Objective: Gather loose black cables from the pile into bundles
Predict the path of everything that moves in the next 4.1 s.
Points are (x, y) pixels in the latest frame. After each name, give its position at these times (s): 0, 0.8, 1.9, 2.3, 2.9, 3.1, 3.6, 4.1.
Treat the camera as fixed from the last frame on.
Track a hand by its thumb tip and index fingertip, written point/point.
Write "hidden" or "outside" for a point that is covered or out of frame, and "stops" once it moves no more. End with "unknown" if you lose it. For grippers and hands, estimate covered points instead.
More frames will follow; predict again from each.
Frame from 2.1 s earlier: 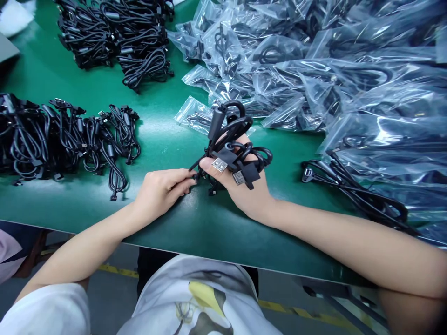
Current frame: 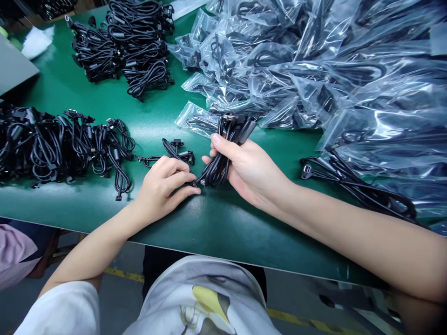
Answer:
bundle of black cables: (225, 149) (224, 150) (217, 162) (207, 173) (205, 175) (205, 174) (202, 179) (200, 181)
coiled black cable: (178, 154) (178, 154) (176, 171) (187, 170) (188, 173) (189, 172) (187, 174) (185, 176)
left hand: (199, 188)/(196, 180) (200, 188)/(196, 181) (178, 163)/(166, 157) (179, 163)/(171, 155) (174, 158)/(173, 151) (176, 162)/(174, 151) (177, 161)/(173, 163) (175, 164)/(174, 165)
right hand: (207, 132)/(215, 141) (208, 134)/(213, 142) (193, 162)/(194, 161) (186, 177)/(196, 175) (185, 173)/(192, 174) (186, 174)/(189, 170) (183, 183)/(190, 177) (181, 185)/(189, 181)

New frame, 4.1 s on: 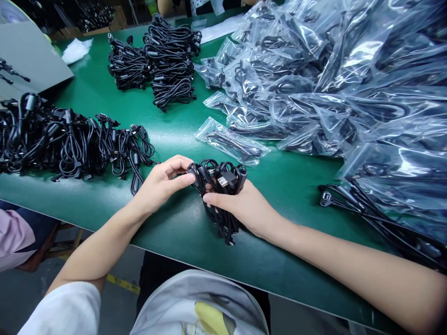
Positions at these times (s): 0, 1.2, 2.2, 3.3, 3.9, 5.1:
bundle of black cables: (221, 195) (242, 163) (239, 163) (238, 163) (237, 164) (240, 166)
left hand: (198, 176)/(195, 175) (216, 200)/(205, 192) (223, 200)/(218, 205) (222, 201)/(216, 204) (222, 201)/(215, 205) (193, 174)/(192, 170)
right hand: (201, 197)/(208, 193) (222, 160)/(227, 162) (224, 163)/(224, 158) (224, 164)/(226, 160) (224, 165)/(225, 161) (223, 167)/(222, 160)

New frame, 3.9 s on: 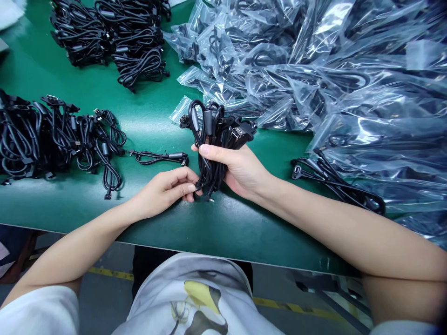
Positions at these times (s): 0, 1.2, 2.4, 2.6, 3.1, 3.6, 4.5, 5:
bundle of black cables: (215, 146) (219, 148) (144, 69) stops
bunch of coiled black cables: (159, 158) (168, 158) (170, 166) (151, 158) (187, 181) (186, 163) (194, 163) (196, 166)
left hand: (200, 186)/(194, 190) (171, 161)/(170, 157) (179, 171)/(181, 169) (165, 160)/(173, 153) (210, 160)/(200, 155) (192, 156)/(185, 154) (188, 153)/(179, 150) (187, 154)/(174, 147)
right hand: (197, 147)/(200, 142) (199, 149)/(197, 142) (129, 63)/(111, 33) (160, 110)/(166, 90) (183, 183)/(192, 176) unknown

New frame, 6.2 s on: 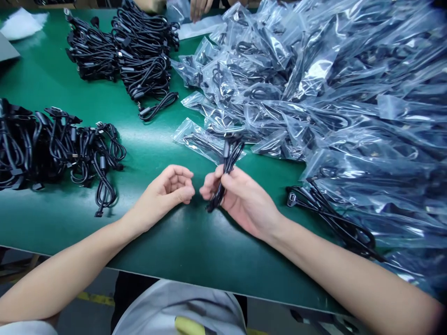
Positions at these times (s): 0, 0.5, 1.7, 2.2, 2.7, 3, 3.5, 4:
bunch of coiled black cables: (225, 173) (234, 171) (239, 188) (235, 193) (235, 201) (229, 195) (213, 207) (215, 207)
coiled black cable: (113, 142) (113, 142) (113, 142) (114, 142) (200, 180) (213, 192) (204, 203) (206, 204)
left hand: (197, 189)/(193, 175) (214, 218)/(206, 207) (196, 194)/(192, 182) (133, 155)/(126, 145) (191, 187)/(181, 181) (193, 185)/(189, 174) (193, 190)/(196, 172) (194, 189)/(196, 169)
right hand: (219, 176)/(216, 178) (220, 177)/(223, 174) (220, 188)/(225, 183) (208, 189)/(209, 188) (208, 186)/(196, 180) (207, 188)/(204, 191) (193, 205)/(199, 194) (194, 201)/(204, 199)

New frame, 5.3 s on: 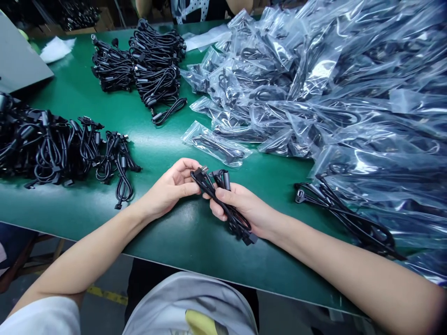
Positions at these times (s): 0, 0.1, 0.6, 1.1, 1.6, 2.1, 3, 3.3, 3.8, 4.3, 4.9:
bunch of coiled black cables: (225, 205) (226, 206) (224, 206) (236, 180) (237, 176) (236, 177) (231, 207) (235, 205) (228, 201) (228, 203) (226, 206)
coiled black cable: (123, 181) (123, 181) (123, 181) (123, 181) (123, 181) (123, 181) (173, 190) (204, 186) (200, 187) (200, 189) (197, 191)
left hand: (203, 184)/(198, 170) (205, 184)/(197, 171) (203, 183)/(195, 169) (218, 220)/(206, 207) (215, 197)/(217, 204) (217, 200)/(216, 208) (173, 184)/(170, 153) (199, 171)/(203, 151) (193, 173)/(189, 158) (194, 174)/(183, 164) (193, 176)/(188, 166)
right hand: (213, 189)/(207, 199) (212, 188)/(206, 200) (211, 189)/(205, 198) (224, 167)/(222, 173) (230, 165)/(227, 168) (235, 163)/(228, 161) (207, 199)/(201, 193) (212, 198)/(207, 198) (204, 195)/(206, 193) (204, 197)/(207, 194) (203, 203)/(204, 199)

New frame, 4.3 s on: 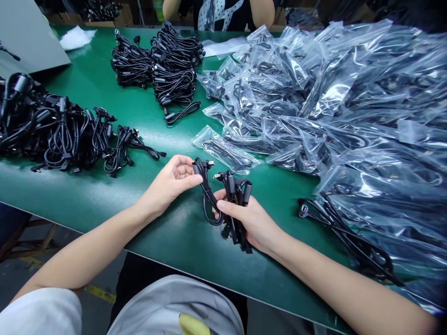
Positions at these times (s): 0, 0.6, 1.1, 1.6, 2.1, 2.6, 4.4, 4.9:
bunch of coiled black cables: (236, 209) (234, 212) (234, 212) (232, 211) (249, 185) (251, 187) hidden hidden
coiled black cable: (209, 192) (206, 194) (208, 197) (216, 202) hidden hidden hidden hidden
coiled black cable: (145, 147) (145, 147) (145, 147) (145, 147) (145, 147) (145, 147) (173, 166) (176, 158)
left hand: (205, 176)/(194, 165) (205, 178)/(199, 168) (203, 166)/(207, 164) (211, 179)/(217, 172) (227, 224)/(213, 208) (232, 225)/(217, 216) (175, 159)/(172, 156) (182, 166)/(187, 152)
right hand: (213, 200)/(214, 198) (212, 206)/(211, 202) (212, 208)/(220, 210) (211, 208)/(213, 201) (235, 177)/(241, 180) (231, 177)/(243, 187) unknown

